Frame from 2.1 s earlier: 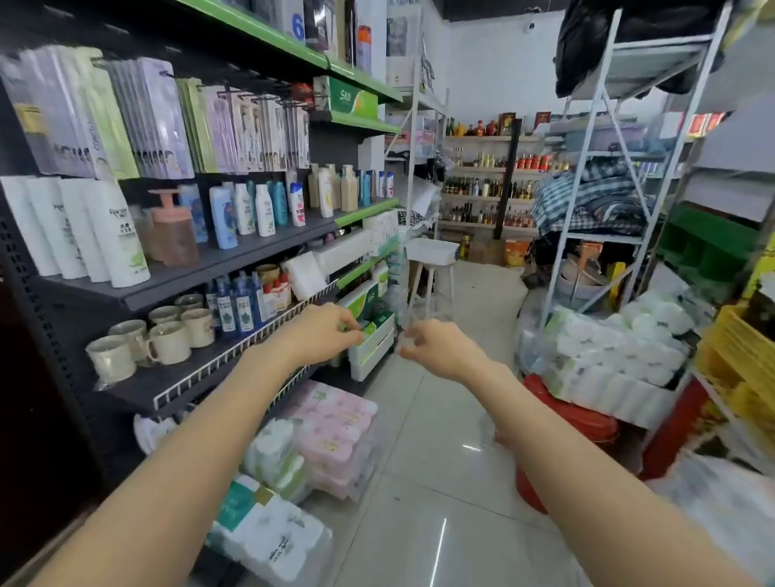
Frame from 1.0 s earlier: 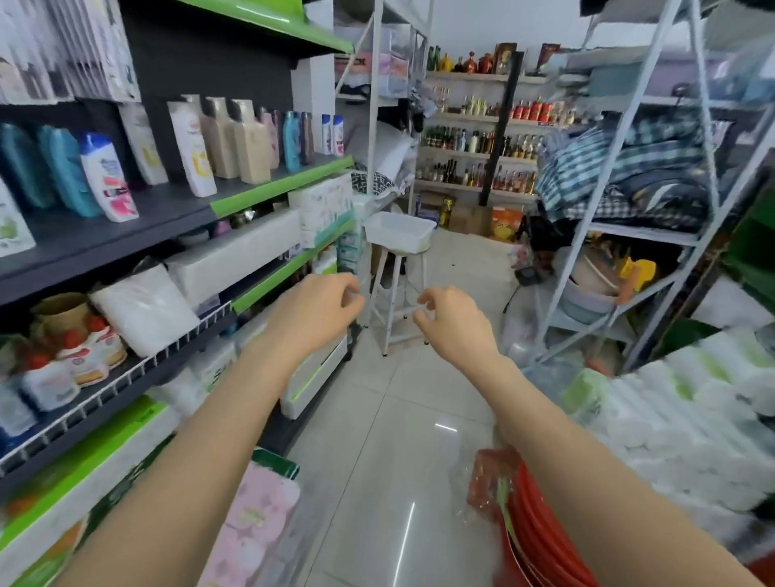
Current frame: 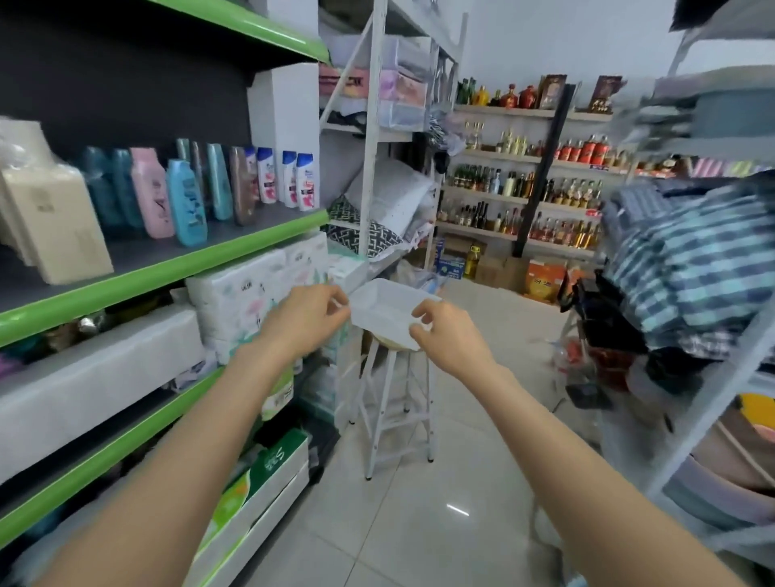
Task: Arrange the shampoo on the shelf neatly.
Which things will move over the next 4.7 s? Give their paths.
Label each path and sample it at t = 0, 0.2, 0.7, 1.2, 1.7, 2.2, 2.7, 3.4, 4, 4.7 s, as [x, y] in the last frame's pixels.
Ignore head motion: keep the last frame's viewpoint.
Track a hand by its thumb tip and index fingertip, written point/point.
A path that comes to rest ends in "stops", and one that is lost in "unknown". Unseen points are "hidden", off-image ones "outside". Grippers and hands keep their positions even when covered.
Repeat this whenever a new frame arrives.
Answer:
white shampoo bottle with blue cap: [305, 182] [305, 182] [305, 182] [305, 182] [304, 184] [303, 182] [298, 170] [302, 162] stops
left hand: [350, 304]/[347, 301] [354, 258]/[353, 258] [344, 209]/[341, 210] [307, 178]/[305, 177] [298, 169]/[292, 158] [307, 180]/[300, 169] [301, 182]/[296, 171] [302, 179]/[294, 154] [290, 175]/[293, 150] [297, 164]/[297, 172]
right hand: [411, 320]/[413, 308] [403, 266]/[404, 260] [376, 213]/[374, 212] [330, 182]/[325, 180] [308, 159]/[303, 145] [303, 160]/[300, 150] [315, 147]/[309, 141] [321, 149]/[319, 143] [321, 157]/[316, 147] [319, 147]/[314, 137]

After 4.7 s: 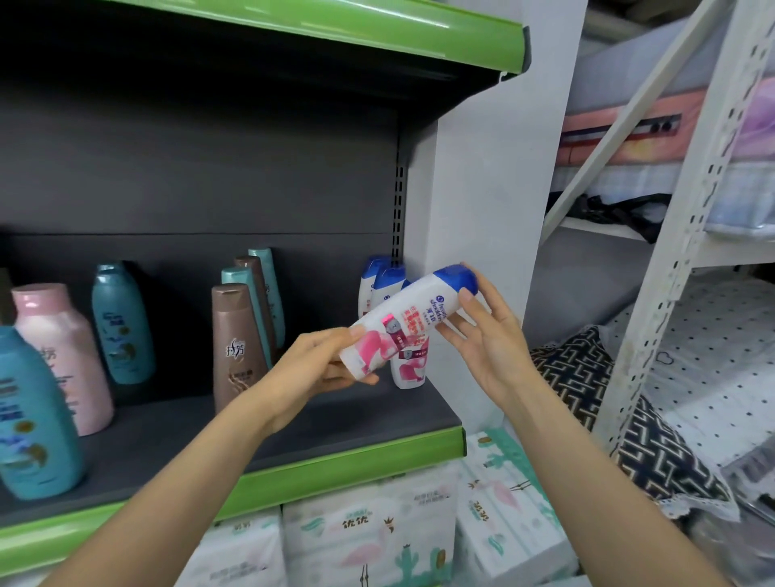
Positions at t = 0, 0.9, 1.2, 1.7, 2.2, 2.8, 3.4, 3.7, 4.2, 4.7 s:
white shampoo bottle with blue cap: [408, 320] [403, 347] [405, 349] [421, 352] stops
white shampoo bottle with blue cap: [409, 357] [409, 357] [409, 357] [409, 357] [396, 326] [366, 299] [343, 234] [372, 234] [338, 285] [157, 354]
left hand: [369, 331]/[380, 343] [403, 317]/[401, 271] [404, 319]/[399, 280] [405, 317]/[413, 285] [398, 302]/[407, 278] [366, 278]/[357, 263] [302, 225]/[283, 217] [322, 249]/[301, 224] [287, 276]/[277, 272] [216, 298]/[207, 330]
right hand: [457, 291]/[455, 264] [411, 299]/[413, 275] [409, 303]/[408, 281] [430, 309]/[423, 291] [435, 306]/[426, 291] [430, 300]/[424, 279] [394, 277]/[392, 243] [432, 249]/[435, 227] [425, 304]/[424, 268] [383, 293]/[382, 338]

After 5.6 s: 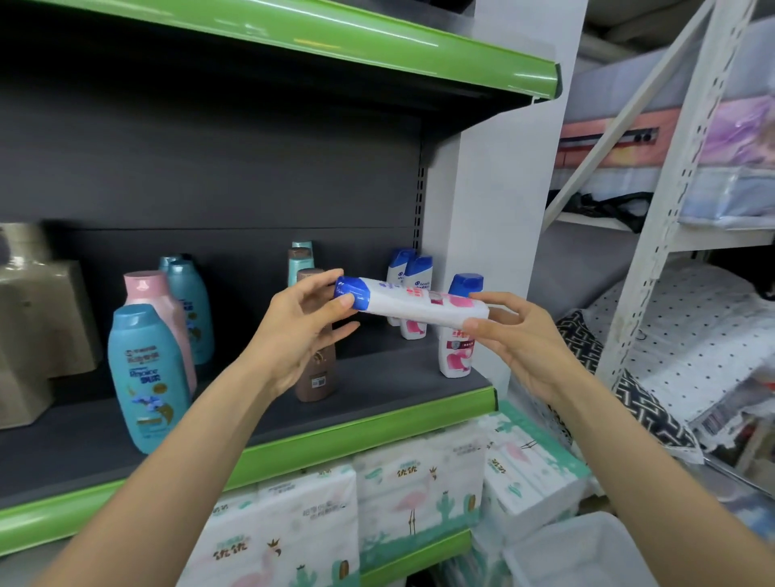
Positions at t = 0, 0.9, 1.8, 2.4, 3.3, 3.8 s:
white shampoo bottle with blue cap: [412, 304] [423, 287] [443, 306] [444, 302] [440, 297] [440, 297]
white shampoo bottle with blue cap: [417, 290] [417, 290] [417, 290] [417, 290] [411, 289] [404, 278]
left hand: [349, 300]/[347, 272] [398, 266]/[393, 229] [440, 280]/[444, 266] [437, 267]/[440, 256] [404, 277]/[402, 257] [397, 261]/[405, 239]
right hand: [462, 324]/[466, 299] [473, 297]/[471, 278] [469, 287]/[463, 276] [466, 280]/[459, 267] [460, 263]/[445, 264] [462, 254]/[448, 253]

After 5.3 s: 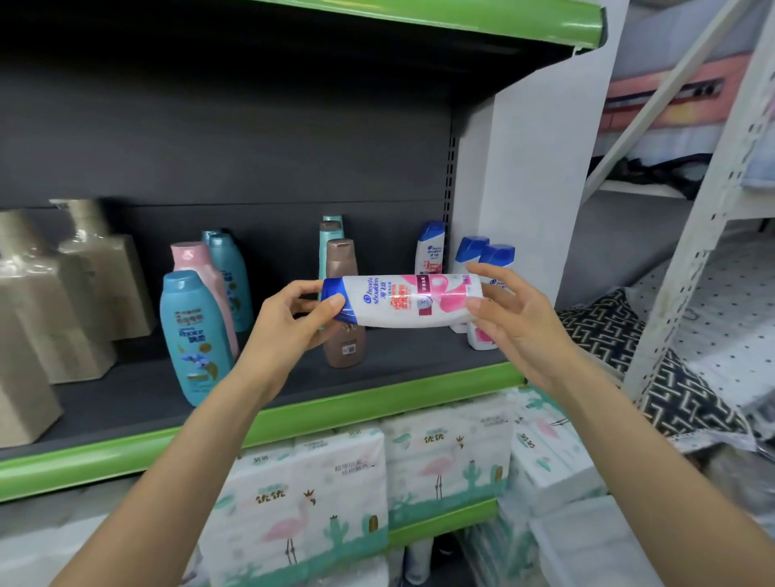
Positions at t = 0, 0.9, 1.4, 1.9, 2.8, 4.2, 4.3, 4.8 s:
white shampoo bottle with blue cap: [402, 300] [399, 309] [411, 301] [462, 277] [429, 282] [454, 255] stops
left hand: [338, 297]/[340, 285] [323, 277]/[334, 321] [340, 279]/[351, 305] [401, 250]/[399, 239] [433, 246]/[440, 220] [424, 228]/[438, 210] [428, 235]/[438, 216] [420, 244]/[416, 224]
right hand: [464, 298]/[463, 268] [466, 280]/[452, 309] [477, 286]/[461, 304] [482, 321]/[487, 290] [504, 251]/[497, 239] [484, 233]/[470, 233] stops

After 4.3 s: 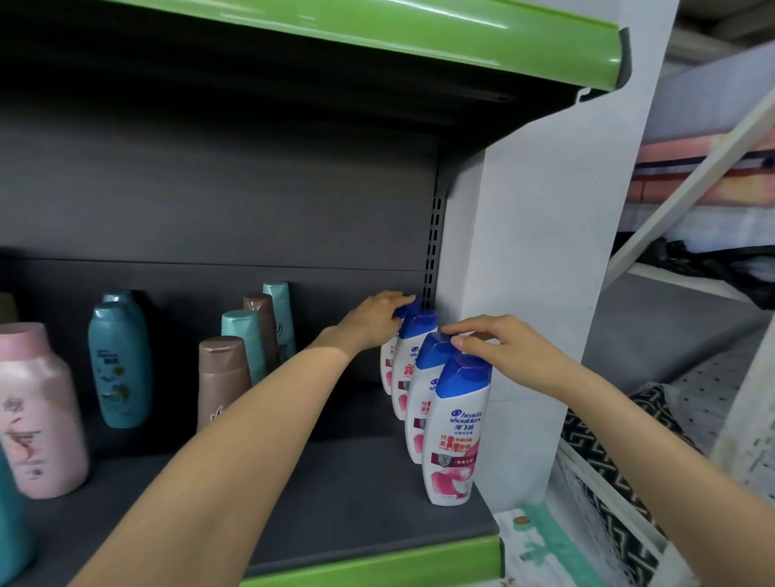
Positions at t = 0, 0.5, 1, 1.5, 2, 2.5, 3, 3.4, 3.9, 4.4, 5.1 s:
white shampoo bottle with blue cap: [390, 351] [383, 349] [365, 329] [297, 343] [166, 425] [172, 456] [184, 469] [247, 456] [383, 387] [374, 328] [384, 349]
left hand: [394, 317]/[411, 292] [381, 329]/[379, 302] [365, 306]/[369, 276] [300, 306]/[263, 254] [119, 390]/[118, 332] [94, 416]/[99, 411] [82, 413]/[125, 450] [155, 419]/[171, 403] [315, 362]/[301, 317] [361, 303]/[369, 244] [380, 332]/[384, 296]
right hand: [454, 334]/[438, 328] [454, 334]/[439, 330] [459, 323]/[442, 319] [352, 383]/[352, 328] [278, 452]/[299, 370] [309, 437]/[308, 428] [310, 431]/[311, 465] [374, 431]/[356, 439] [459, 425]/[468, 374] [458, 320]/[449, 299] [434, 320]/[424, 308]

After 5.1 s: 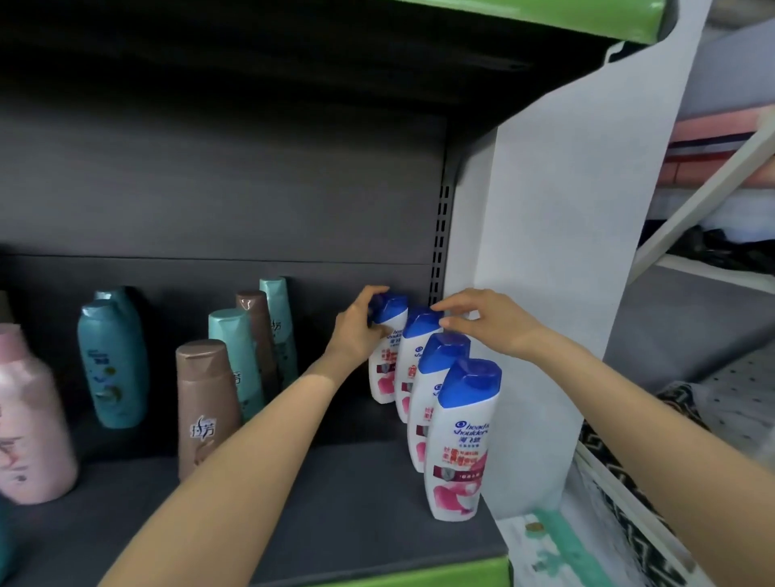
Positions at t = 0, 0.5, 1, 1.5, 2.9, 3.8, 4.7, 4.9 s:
brown shampoo bottle: [207, 418] [207, 418] [207, 418] [207, 418] [177, 461] [154, 501] [127, 518] [110, 509]
left hand: [383, 329]/[387, 290] [390, 325]/[400, 290] [390, 317]/[398, 284] [382, 306]/[383, 299] [173, 465]/[185, 411] [38, 575]/[69, 470] outside outside
right hand: [439, 317]/[429, 304] [432, 309]/[418, 304] [431, 309]/[418, 302] [438, 295]/[420, 294] [153, 396]/[166, 360] [266, 464]/[287, 452] [278, 498]/[296, 433] [272, 493]/[296, 427]

